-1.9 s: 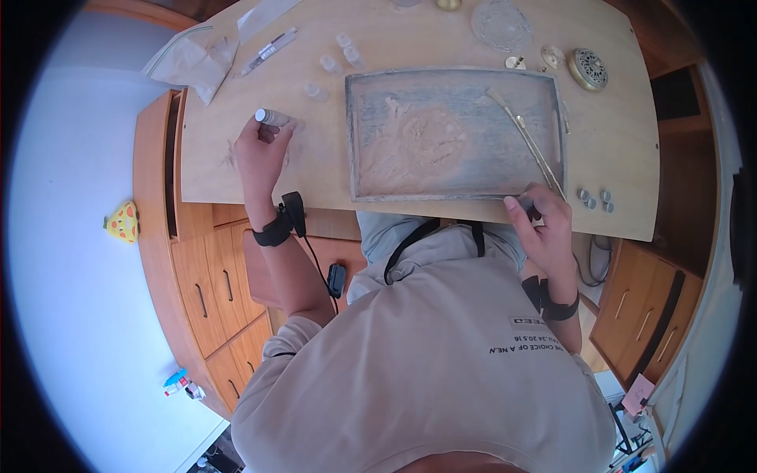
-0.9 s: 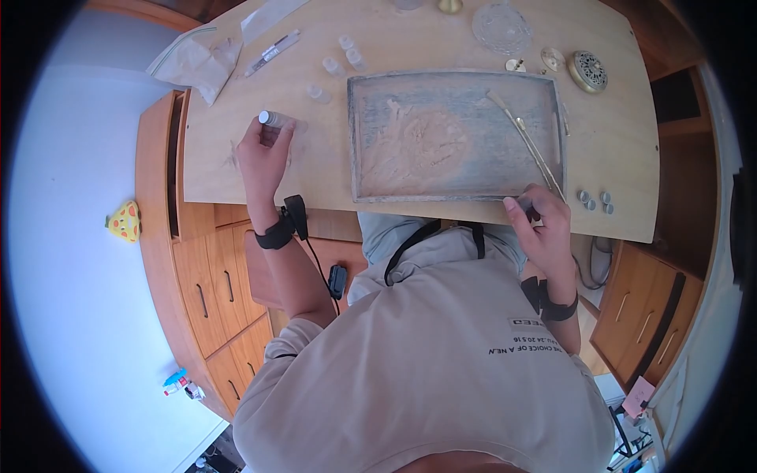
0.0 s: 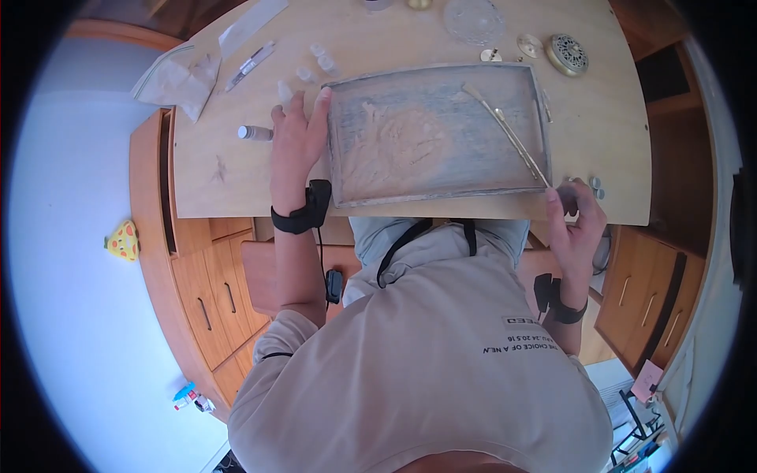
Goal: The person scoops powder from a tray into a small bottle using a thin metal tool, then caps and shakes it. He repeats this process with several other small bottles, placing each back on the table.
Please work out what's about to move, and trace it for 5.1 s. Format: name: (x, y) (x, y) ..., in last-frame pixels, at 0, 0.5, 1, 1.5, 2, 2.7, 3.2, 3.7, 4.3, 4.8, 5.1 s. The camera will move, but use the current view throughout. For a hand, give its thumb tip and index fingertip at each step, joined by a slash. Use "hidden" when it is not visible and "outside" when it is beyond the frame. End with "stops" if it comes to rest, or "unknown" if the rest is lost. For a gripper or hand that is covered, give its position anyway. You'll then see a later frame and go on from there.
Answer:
small open clear bottle: (286, 92) (281, 89) (327, 113) (339, 123) (334, 126) (304, 152) stops
thin brass spoon: (523, 149) (523, 149) (520, 146) (521, 138) (476, 139) (455, 158) (427, 155) (416, 151) (415, 145) (425, 151) (431, 140)
left hand: (324, 95)/(298, 93) (312, 94)/(302, 101) (330, 122)/(322, 122) (349, 133)/(349, 108) (349, 142)/(330, 120) (313, 158)/(297, 148) (407, 153)/(423, 150) (400, 148)/(416, 146) (400, 141)/(415, 140) (405, 142)/(419, 141) (407, 131)/(422, 134)
right hand: (549, 191)/(561, 190) (547, 186)/(557, 192) (544, 178)/(554, 173) (538, 163)/(545, 158) (495, 162)/(505, 155) (475, 177)/(478, 163) (459, 178)/(462, 165) (448, 173)/(454, 161) (439, 176)/(444, 168) (441, 169)/(433, 173) (443, 163)/(439, 140)

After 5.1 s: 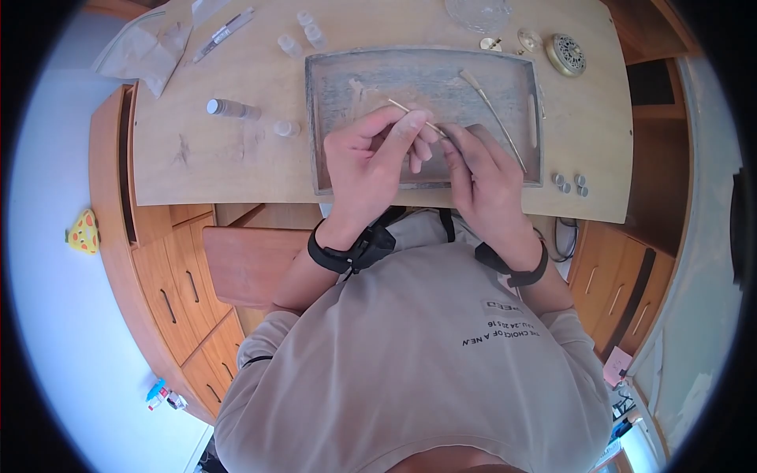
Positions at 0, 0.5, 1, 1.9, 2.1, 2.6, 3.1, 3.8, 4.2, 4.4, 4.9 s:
small open clear bottle: (286, 129) (286, 129) (286, 129) (286, 129) (286, 129) (286, 129) (283, 129) (340, 106) (335, 102) (331, 100) (354, 112)
thin brass spoon: (433, 127) (433, 126) (434, 129) (428, 124) (424, 129) (424, 117) (501, 126) (497, 131) (469, 105) (451, 88) (457, 114)
left hand: (414, 115)/(429, 119) (401, 109)/(421, 111) (378, 104)/(408, 100) (377, 100)/(397, 91) (369, 99)/(392, 89) (356, 99)/(371, 80) (294, 134)/(273, 116) (351, 118)/(338, 89) (350, 116)/(321, 85) (349, 113)/(323, 92) (361, 123)/(349, 96)
right hand: (444, 152)/(445, 127) (451, 146)/(456, 128) (449, 149)/(453, 139) (447, 146)/(441, 128) (438, 148)/(429, 142) (460, 140)/(460, 125) (529, 139)/(516, 125) (529, 125)/(516, 121) (511, 102)/(493, 98) (491, 86)/(475, 86) (497, 99)/(479, 102)

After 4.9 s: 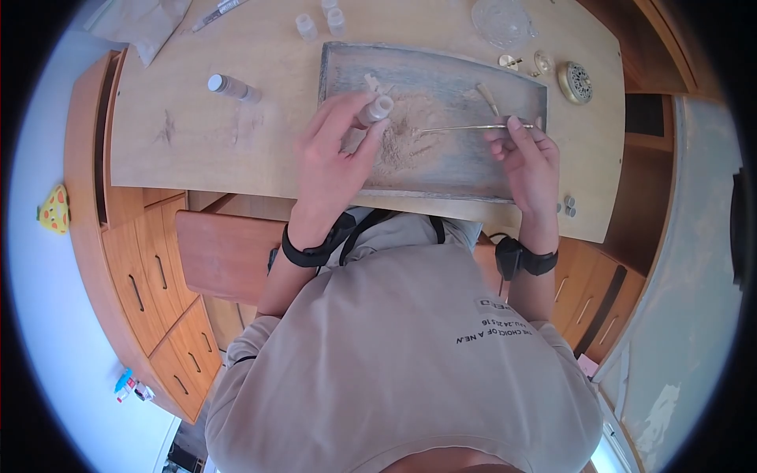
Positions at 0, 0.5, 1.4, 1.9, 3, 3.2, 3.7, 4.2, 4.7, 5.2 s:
small open clear bottle: (375, 111) (397, 123) (399, 126) (380, 121) (396, 131) (400, 131) (386, 122) (394, 125) (398, 131) (402, 131)
thin brass spoon: (473, 128) (494, 129) (463, 144) (492, 140) (488, 136) (481, 138) (491, 136) (467, 145) (489, 140) (470, 149)
left hand: (379, 124)/(373, 94) (388, 135)/(395, 113) (391, 138)/(398, 115) (384, 132)/(380, 106) (389, 141)/(393, 117) (391, 141)/(394, 117) (385, 134)/(386, 107) (391, 139)/(389, 113) (393, 140)/(398, 118) (398, 143)/(399, 116)
right hand: (516, 121)/(496, 120) (541, 129)/(521, 124) (487, 157)/(478, 144) (529, 147)/(515, 139) (539, 139)/(519, 132) (520, 145)/(503, 135) (529, 151)/(515, 137) (516, 146)/(495, 139) (543, 145)/(522, 136) (499, 161)/(487, 146)

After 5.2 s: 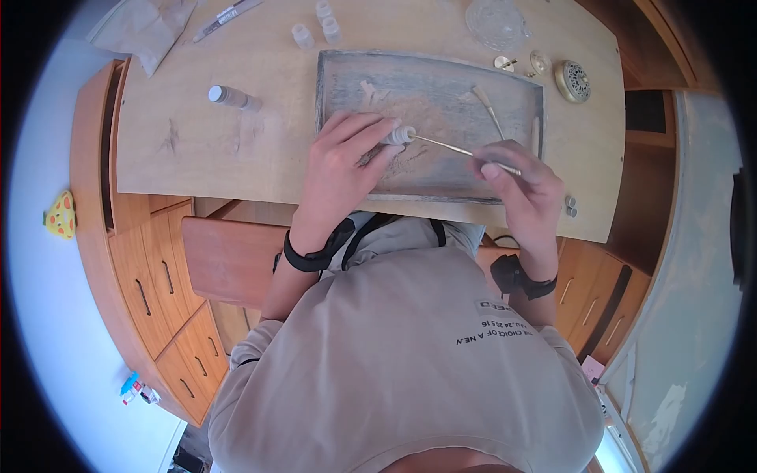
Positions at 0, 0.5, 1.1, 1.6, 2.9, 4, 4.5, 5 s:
small open clear bottle: (396, 136) (384, 131) (396, 135) (395, 135) (374, 125) (392, 134) (392, 131) (372, 122)
thin brass spoon: (462, 151) (477, 152) (485, 140) (476, 138) (485, 130) (482, 137) (466, 152) (460, 133)
left hand: (394, 148)/(393, 121) (386, 140)/(384, 115) (392, 144)/(393, 121) (390, 146)/(395, 121) (386, 136)/(373, 113) (384, 144)/(385, 120) (387, 142)/(384, 119) (381, 133)/(371, 109)
right hand: (492, 163)/(480, 148) (511, 148)/(498, 146) (536, 139)/(518, 133) (519, 142)/(504, 133) (521, 143)/(507, 133) (534, 139)/(515, 132) (495, 174)/(489, 159) (496, 134)/(479, 127)

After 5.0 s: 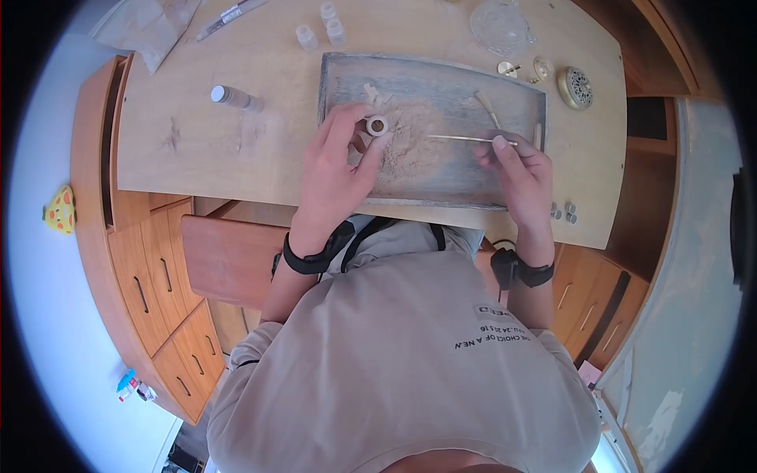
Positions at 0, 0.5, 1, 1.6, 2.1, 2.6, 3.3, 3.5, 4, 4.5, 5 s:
small open clear bottle: (375, 127) (395, 135) (396, 138) (378, 130) (379, 129) (390, 137) (383, 132) (374, 129) (389, 133) (391, 137) (382, 132)
thin brass spoon: (462, 138) (485, 145) (478, 142) (496, 131) (458, 140) (484, 141) (506, 146) (492, 147) (472, 147) (480, 142) (505, 151)
left hand: (383, 138)/(374, 113) (383, 145)/(386, 119) (389, 149)/(390, 124) (386, 142)/(379, 115) (378, 139)/(376, 113) (380, 145)/(386, 122) (379, 141)/(379, 115) (379, 138)/(373, 112) (380, 145)/(383, 120) (380, 146)/(388, 121) (382, 144)/(380, 118)
right hand: (499, 140)/(481, 134) (537, 147)/(518, 141) (533, 145)/(512, 136) (542, 149)/(526, 136) (507, 133)/(486, 131) (539, 143)/(518, 135) (548, 164)/(534, 151) (529, 153)/(513, 146) (525, 146)/(504, 141) (534, 148)/(513, 138) (553, 169)/(537, 158)

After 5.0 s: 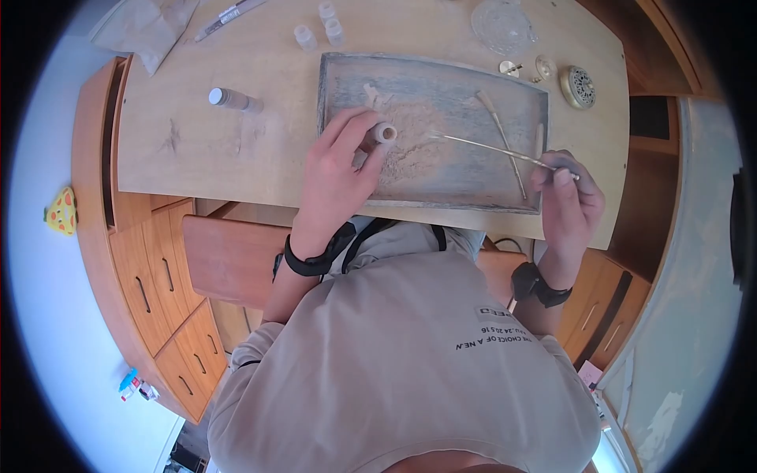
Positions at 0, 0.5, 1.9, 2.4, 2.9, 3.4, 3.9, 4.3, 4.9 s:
small open clear bottle: (382, 134) (388, 133) (386, 133) (384, 131) (393, 137) (397, 137) (376, 128) (372, 125) (390, 138)
thin brass spoon: (506, 153) (458, 154) (507, 145) (459, 146) (489, 144) (464, 152) (493, 152) (438, 143) (488, 145)
right hand: (555, 171)/(539, 160) (506, 149)/(487, 148) (549, 162)/(534, 147) (507, 141)/(488, 139) (545, 145)/(523, 138) (490, 167)/(484, 149) (530, 159)/(523, 149) (479, 142)/(467, 138) (545, 148)/(525, 140)

